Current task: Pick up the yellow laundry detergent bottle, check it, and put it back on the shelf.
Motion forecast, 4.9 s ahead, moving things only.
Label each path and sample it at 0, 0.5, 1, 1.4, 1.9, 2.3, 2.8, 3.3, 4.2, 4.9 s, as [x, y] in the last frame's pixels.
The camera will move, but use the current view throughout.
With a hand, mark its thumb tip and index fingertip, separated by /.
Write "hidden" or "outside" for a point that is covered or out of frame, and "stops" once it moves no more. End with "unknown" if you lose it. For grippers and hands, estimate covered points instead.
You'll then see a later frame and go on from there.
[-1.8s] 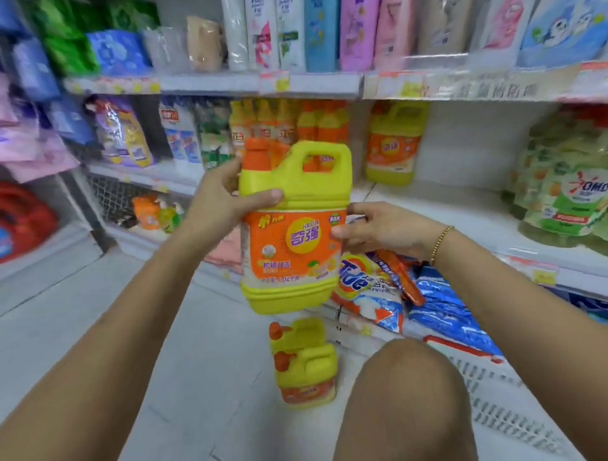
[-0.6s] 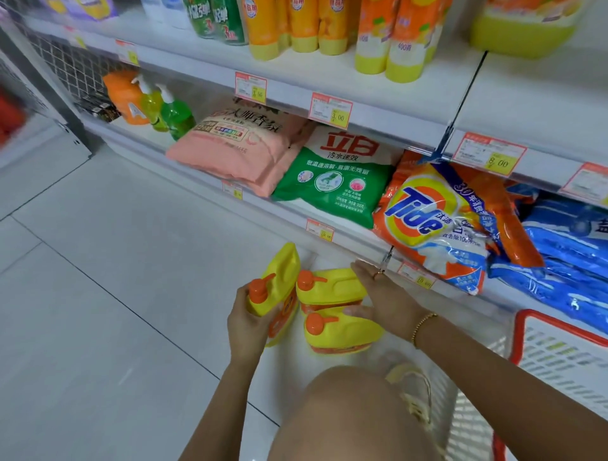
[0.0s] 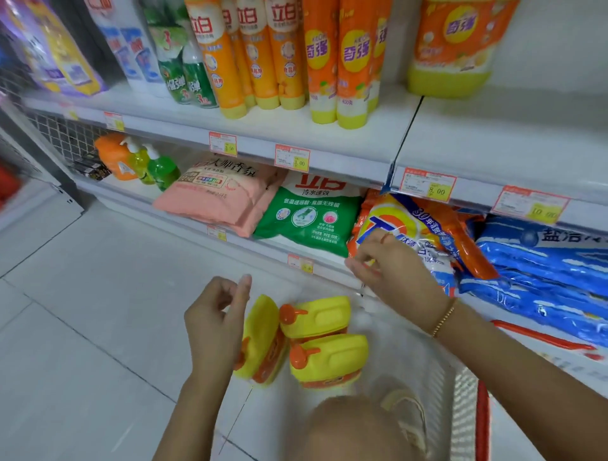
yellow detergent jug with orange pump: [460, 40] [460, 40] [461, 21] [469, 36] [565, 120] outside outside hidden outside hidden
left hand: [246, 279]/[245, 304] [454, 85]/[428, 78] [467, 39]/[446, 26] [474, 75]/[439, 53] [524, 150]/[512, 100] outside unknown
right hand: [346, 261]/[355, 265] [512, 147]/[524, 139] [514, 128]/[522, 118] [527, 126]/[538, 120] [549, 154]/[570, 134] outside unknown

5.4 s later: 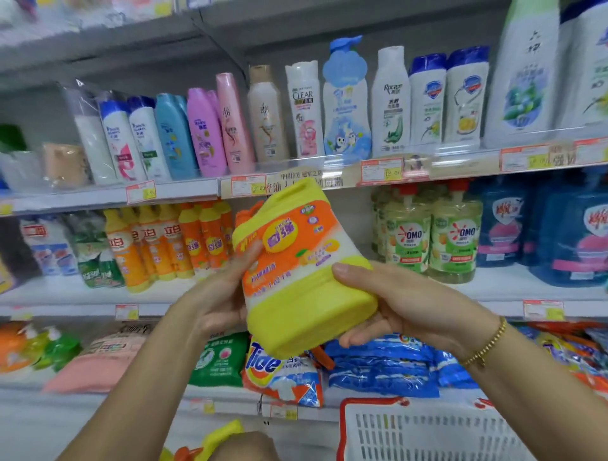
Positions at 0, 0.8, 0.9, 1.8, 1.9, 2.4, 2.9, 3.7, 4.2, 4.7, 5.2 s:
yellow detergent jug with orange pump: [299, 266] [290, 241] [294, 238] [273, 229] [272, 228] [268, 223] [274, 219] stops
yellow detergent jug with orange pump: hidden hidden hidden hidden hidden hidden hidden hidden [210, 444] [208, 453] [181, 362]
left hand: [264, 254]/[287, 257] [283, 245]/[283, 245] [288, 248]/[288, 244] [270, 244]/[266, 234] [268, 241]/[262, 231] [285, 235]/[255, 230] [288, 233]/[257, 230] [265, 238]/[259, 257] [175, 431]/[171, 418] outside/[191, 457] [197, 401]/[168, 373]
right hand: [336, 272]/[319, 279] [311, 252]/[313, 263] [311, 255]/[314, 263] [291, 252]/[298, 238] [291, 255]/[296, 240] [288, 250]/[295, 241] [305, 263]/[308, 262] [304, 256]/[312, 260] [245, 385]/[246, 378] [228, 443]/[229, 428] [193, 343]/[199, 331]

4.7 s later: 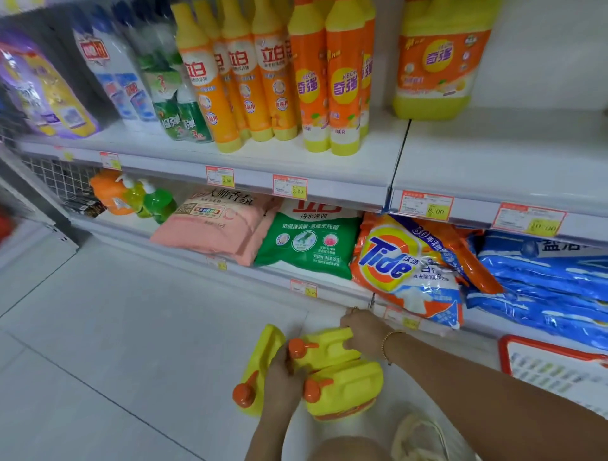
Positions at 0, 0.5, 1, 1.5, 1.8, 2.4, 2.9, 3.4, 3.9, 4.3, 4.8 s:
yellow detergent jug with orange pump: [323, 349] [328, 280] [526, 77] [467, 78] [455, 74] [437, 69] [440, 67] [442, 55] stops
yellow detergent jug with orange pump: [344, 390] [344, 390] [344, 390] [344, 390] [344, 390] [344, 390] [344, 390] [344, 390] [340, 391] [336, 347] [449, 98]
left hand: [309, 369]/[304, 346] [336, 323]/[290, 274] [479, 153]/[421, 95] [449, 118]/[421, 94] [439, 111]/[414, 81] [430, 99]/[421, 73] [428, 102]/[412, 88] [331, 291]/[329, 297] [328, 423]/[310, 388] [342, 388]/[312, 347] [418, 156]/[384, 89]
right hand: [342, 342]/[339, 324] [350, 256]/[359, 238] [600, 26]/[605, 10] [492, 79]/[521, 15] [470, 106]/[494, 58] [449, 101]/[467, 60] [451, 105]/[466, 83] [378, 276]/[388, 270] [353, 385]/[350, 358] [345, 325]/[346, 302] [524, 97]/[542, 26]

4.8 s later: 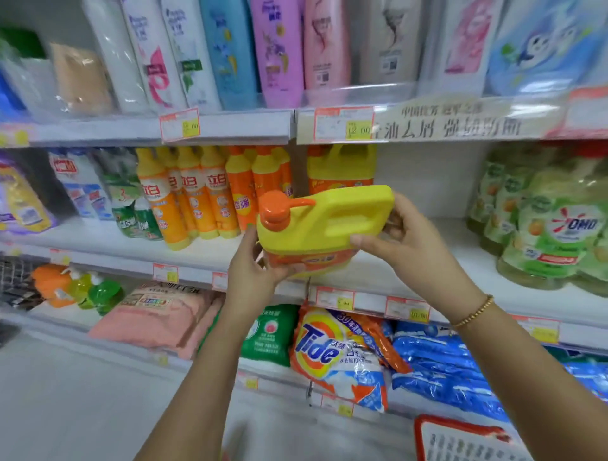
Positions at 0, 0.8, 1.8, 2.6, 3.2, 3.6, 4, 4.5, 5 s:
yellow detergent jug with orange pump: hidden hidden hidden outside outside [265, 252] [334, 210] stops
yellow detergent jug with orange pump: [321, 231] [341, 203] [342, 192] [342, 192] [342, 192] [342, 192] [342, 192] hidden hidden
left hand: [307, 268]/[279, 223] [328, 217]/[320, 198] [267, 272]/[263, 305] outside outside [266, 294]/[242, 259] [320, 247]/[309, 221] [315, 235]/[314, 219] [311, 235]/[303, 223]
right hand: [350, 241]/[358, 199] [358, 222]/[364, 193] [336, 239]/[347, 254] [218, 456]/[192, 445] [216, 433]/[223, 407] [292, 259]/[311, 207] [350, 227]/[359, 205] [346, 237]/[354, 212] [363, 240]/[366, 223]

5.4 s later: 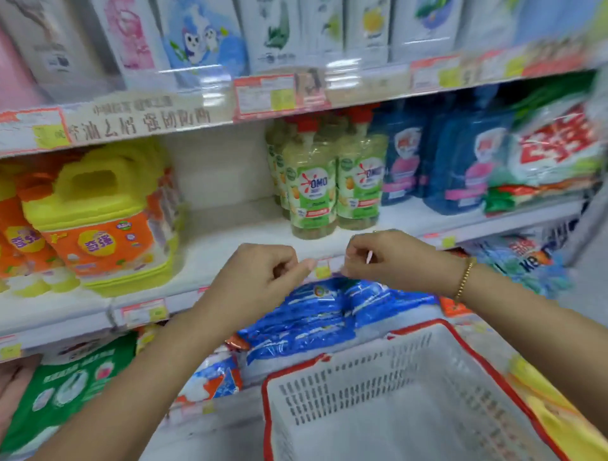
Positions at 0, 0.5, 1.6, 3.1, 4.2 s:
pale yellow Liby detergent jug with yellow pump: [534, 378] outside outside [208, 193] [210, 184]
left hand: [315, 259]/[285, 286] [558, 403]/[561, 383] [509, 318]/[476, 264] [164, 270]/[137, 259] [524, 355]/[513, 326]
right hand: [339, 270]/[356, 272] [604, 428]/[603, 415] [589, 248]/[590, 255] [220, 217]/[235, 182] [599, 367]/[602, 332]

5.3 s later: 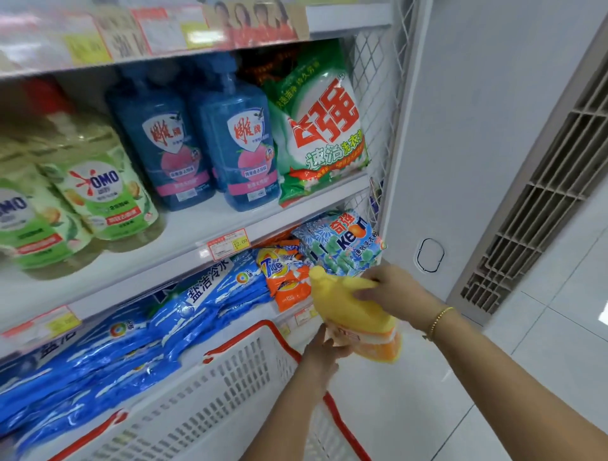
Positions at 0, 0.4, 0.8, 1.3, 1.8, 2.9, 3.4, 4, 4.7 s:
pale yellow Liby detergent jug with yellow pump: [357, 316] [203, 270] outside outside outside outside outside outside hidden
white shopping basket with red rim: [219, 418] [219, 418] [219, 418] [219, 418] [219, 418] [219, 418] [219, 418] outside outside
left hand: [350, 350]/[331, 322] [214, 323]/[182, 253] outside outside outside outside outside outside outside
right hand: [351, 289]/[359, 288] [237, 206]/[228, 200] outside outside outside outside outside [285, 405]/[293, 333] [315, 417]/[310, 393]

